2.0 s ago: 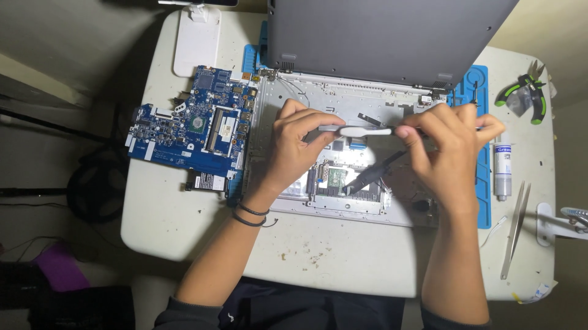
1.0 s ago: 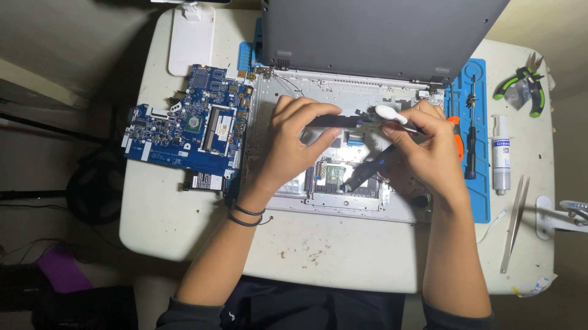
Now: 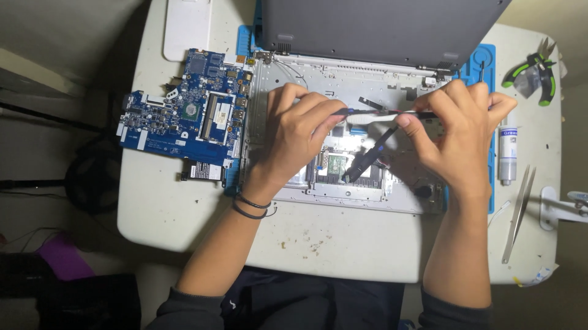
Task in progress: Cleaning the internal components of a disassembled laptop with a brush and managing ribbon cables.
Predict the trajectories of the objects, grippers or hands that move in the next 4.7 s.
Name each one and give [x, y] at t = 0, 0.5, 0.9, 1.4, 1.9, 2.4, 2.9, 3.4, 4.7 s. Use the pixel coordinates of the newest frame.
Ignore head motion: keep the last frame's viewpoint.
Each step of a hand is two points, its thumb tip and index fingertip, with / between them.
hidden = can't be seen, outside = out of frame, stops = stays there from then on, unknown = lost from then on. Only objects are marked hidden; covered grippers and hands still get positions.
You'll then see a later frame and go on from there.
white and black toothbrush: [404, 116] [408, 114] [397, 120] [401, 118] [399, 116] [408, 113] [400, 117] [411, 110] [425, 107]
right hand: [400, 113]/[420, 116] [404, 111]/[427, 114] [395, 115]/[420, 119] [399, 114]/[425, 120] [394, 113]/[421, 118] [404, 113]/[433, 119] [401, 113]/[426, 118] [407, 106]/[433, 119] [420, 104]/[443, 115]

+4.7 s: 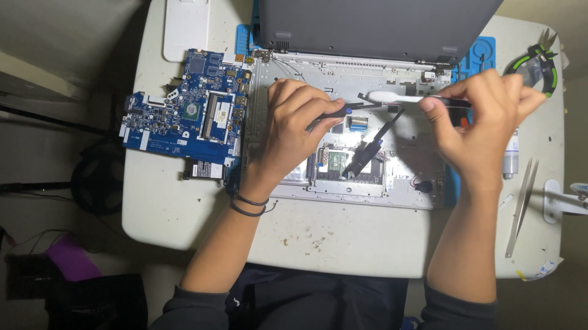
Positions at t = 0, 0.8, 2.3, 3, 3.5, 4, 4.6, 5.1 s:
white and black toothbrush: [426, 100] [401, 114] [377, 116] [383, 112] [392, 110] [390, 111] [430, 106] [416, 117]
left hand: [345, 117]/[339, 109] [350, 127]/[340, 103] [343, 122]/[342, 105] [331, 115]/[336, 103] [331, 112]/[334, 101] [332, 110]/[333, 101] [339, 117]/[337, 112] [350, 123]/[345, 104]
right hand: [421, 98]/[445, 108] [375, 120]/[387, 110] [379, 108]/[406, 112] [380, 108]/[413, 115] [391, 101]/[420, 114] [388, 103]/[418, 115] [391, 122]/[391, 99] [388, 112]/[392, 109]

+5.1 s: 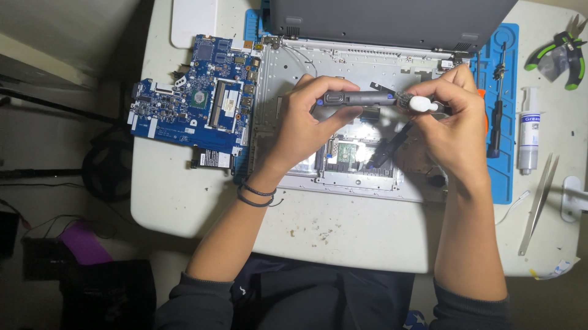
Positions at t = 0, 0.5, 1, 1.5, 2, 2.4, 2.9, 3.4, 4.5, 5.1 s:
white and black toothbrush: [432, 106] [416, 96] [391, 108] [381, 111] [398, 103] [418, 103] [417, 108] [419, 99] [435, 91] [428, 87]
black laptop speaker bar: [356, 98] [351, 98] [355, 100] [356, 101] [357, 100] [351, 106] [355, 102] [353, 104] [345, 98] [343, 100]
left hand: [362, 111]/[357, 91] [357, 108]/[354, 92] [358, 115]/[356, 94] [354, 114]/[358, 94] [359, 114]/[358, 97] [359, 116]/[358, 97] [352, 113]/[356, 94] [357, 115]/[358, 97] [347, 106]/[348, 108] [345, 105]/[342, 116]
right hand: [402, 101]/[406, 97] [410, 99]/[434, 93] [389, 104]/[418, 111] [381, 108]/[414, 111] [393, 103]/[420, 106] [416, 102]/[447, 109] [421, 106]/[452, 107] [416, 98]/[447, 103] [439, 89]/[467, 98] [427, 88]/[459, 98]

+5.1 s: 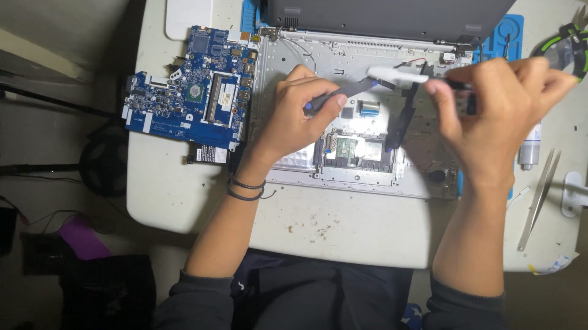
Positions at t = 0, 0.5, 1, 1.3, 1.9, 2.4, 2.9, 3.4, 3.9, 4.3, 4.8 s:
white and black toothbrush: [430, 80] [463, 67] [439, 78] [434, 80] [406, 125] [427, 110] [423, 116] [410, 117] [426, 107] [407, 122] [425, 120]
black laptop speaker bar: [342, 93] [336, 90] [332, 87] [326, 88] [319, 96] [315, 91] [282, 105] [271, 101] stops
black laptop speaker bar with plug lead: [401, 126] [401, 126] [401, 126] [401, 126] [391, 114] [414, 103] [411, 110] [410, 111] [400, 112] [411, 101] [398, 108]
left hand: [344, 98]/[341, 110] [335, 91]/[331, 115] [327, 88]/[326, 112] [321, 89]/[306, 111] [317, 98]/[308, 103] [320, 98]/[311, 96] [366, 130]/[375, 100] [364, 109]/[362, 109] [365, 104]/[361, 104] [371, 109]/[367, 95] [378, 110]/[379, 103]
right hand: [428, 81]/[462, 92] [458, 68]/[474, 81] [440, 77]/[463, 89] [404, 104]/[428, 99] [397, 130]/[401, 114] [448, 118]/[418, 103] [441, 119]/[402, 113] [404, 123]/[404, 104] [406, 119]/[420, 90] [404, 96]/[407, 89] [408, 108]/[422, 99]

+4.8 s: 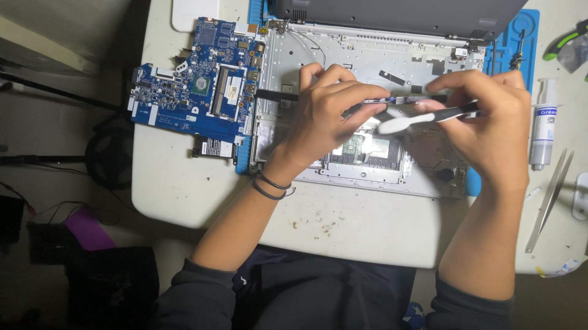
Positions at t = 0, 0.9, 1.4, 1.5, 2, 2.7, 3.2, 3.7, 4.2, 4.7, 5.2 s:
white and black toothbrush: [434, 116] [402, 108] [406, 107] [431, 103] [468, 66] [458, 71] [447, 94] [478, 70] [456, 86] [453, 91] [479, 86]
black laptop speaker bar with plug lead: [413, 99] [398, 102] [396, 104] [400, 103] [408, 103] [414, 106] [409, 104] [419, 96] [411, 100] [417, 97] [415, 89]
left hand: [386, 105]/[387, 97] [384, 116]/[386, 101] [380, 114]/[383, 103] [380, 110]/[380, 103] [383, 108]/[382, 103] [382, 102]/[385, 99] [378, 97]/[380, 99] [380, 99]/[383, 99] [387, 110]/[385, 97] [388, 103]/[382, 95] [384, 93]/[379, 105]
right hand: [417, 103]/[431, 94] [404, 98]/[431, 106] [408, 97]/[443, 107] [429, 94]/[468, 106] [450, 93]/[457, 86] [446, 86]/[439, 80] [462, 79]/[475, 92] [483, 81]/[489, 81] [436, 96]/[431, 95] [462, 86]/[470, 90] [488, 81]/[504, 88]

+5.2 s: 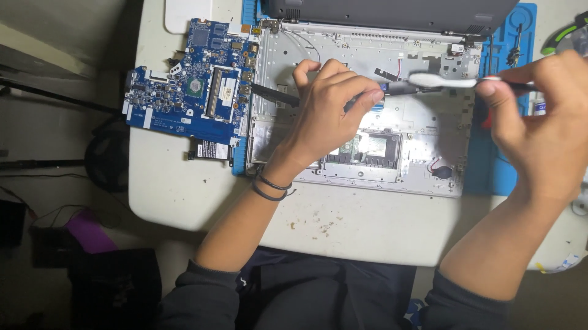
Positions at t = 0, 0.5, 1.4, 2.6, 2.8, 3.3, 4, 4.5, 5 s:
white and black toothbrush: [476, 83] [475, 90] [456, 90] [487, 87] [490, 83] [476, 88] [472, 78] [481, 76] [500, 72]
black laptop speaker bar with plug lead: [410, 88] [415, 81] [418, 80] [414, 79] [412, 78] [415, 89] [418, 94] [405, 83] [411, 76]
left hand: [380, 92]/[375, 105] [376, 89]/[371, 107] [378, 89]/[370, 109] [375, 88]/[368, 109] [375, 89]/[367, 110] [380, 98]/[375, 113] [402, 111]/[404, 95] [390, 93]/[390, 87] [389, 91]/[389, 84]
right hand: [485, 78]/[501, 85] [486, 80]/[505, 94] [468, 82]/[493, 98] [503, 76]/[528, 93] [502, 75]/[519, 93] [448, 93]/[462, 72] [451, 76]/[454, 85] [492, 63]/[516, 92] [514, 58]/[529, 95]

